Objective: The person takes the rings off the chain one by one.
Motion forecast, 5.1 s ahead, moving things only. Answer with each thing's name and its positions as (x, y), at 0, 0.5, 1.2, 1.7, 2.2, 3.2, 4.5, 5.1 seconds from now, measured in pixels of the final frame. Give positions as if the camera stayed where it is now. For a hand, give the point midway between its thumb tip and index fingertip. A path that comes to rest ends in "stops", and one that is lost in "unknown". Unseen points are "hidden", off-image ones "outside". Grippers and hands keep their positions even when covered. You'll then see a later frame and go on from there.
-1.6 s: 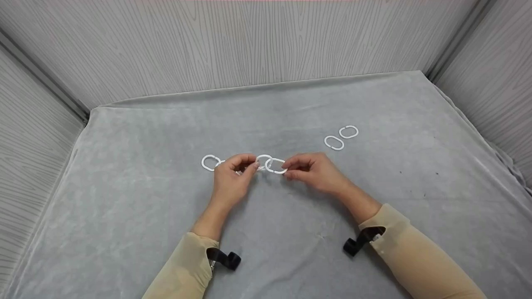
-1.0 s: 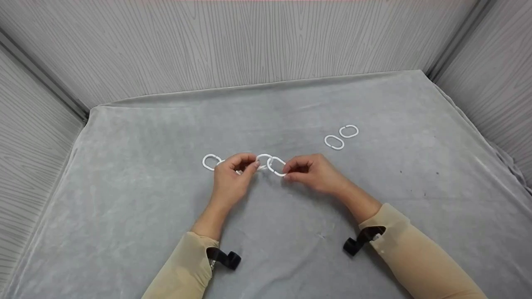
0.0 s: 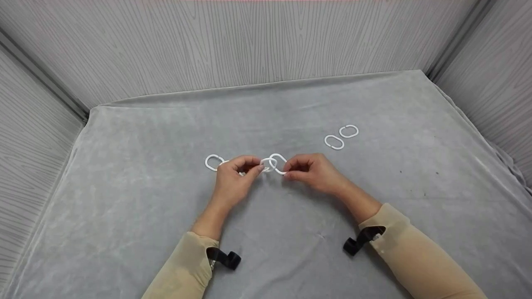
white plastic ring: (278, 164) (279, 163) (280, 162) (282, 158) (285, 154) (305, 136) (304, 141) (303, 141)
right hand: (281, 171) (281, 170) (282, 169) (284, 165) (286, 161) (304, 141) stops

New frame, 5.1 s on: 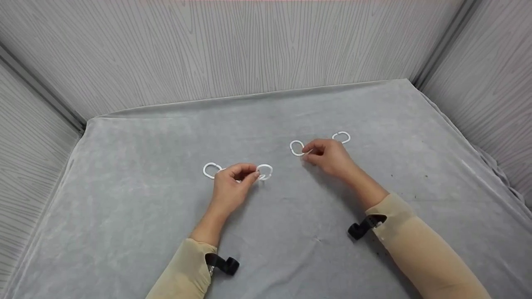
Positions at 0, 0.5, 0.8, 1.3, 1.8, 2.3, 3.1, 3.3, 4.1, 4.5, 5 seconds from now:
white plastic ring: (264, 171) (265, 172) (265, 173) (266, 175) (267, 178) (270, 182) (270, 187) (270, 187) (274, 176) (276, 171) (277, 169)
left hand: (255, 168) (256, 168) (257, 169) (258, 170) (259, 172) (262, 175) (264, 179) (265, 179) (256, 168) (261, 173) (261, 175)
right hand: (300, 152) (291, 155) (284, 159) (279, 164) (276, 169) (273, 174) (273, 181) (272, 181) (278, 169) (281, 165) (281, 164)

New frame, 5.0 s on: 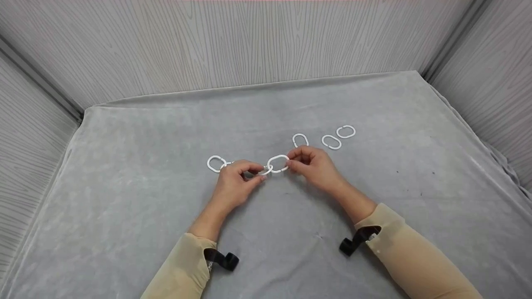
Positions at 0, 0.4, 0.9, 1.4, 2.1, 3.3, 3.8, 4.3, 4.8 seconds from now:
left hand: (262, 170) (260, 169) (259, 166) (257, 164) stops
right hand: (284, 159) (283, 158) (283, 158) (282, 159) (281, 159) (277, 168) stops

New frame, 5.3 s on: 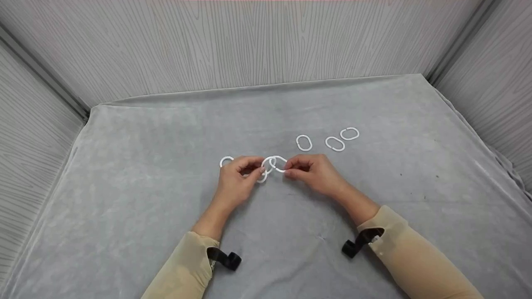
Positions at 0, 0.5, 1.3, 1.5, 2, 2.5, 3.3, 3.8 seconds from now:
white plastic ring: (279, 164) (279, 164) (279, 164) (279, 163) (281, 162) (286, 152) (313, 122) (314, 118)
right hand: (281, 168) (282, 169) (282, 169) (282, 169) (282, 167) (288, 158) (312, 128) (313, 122)

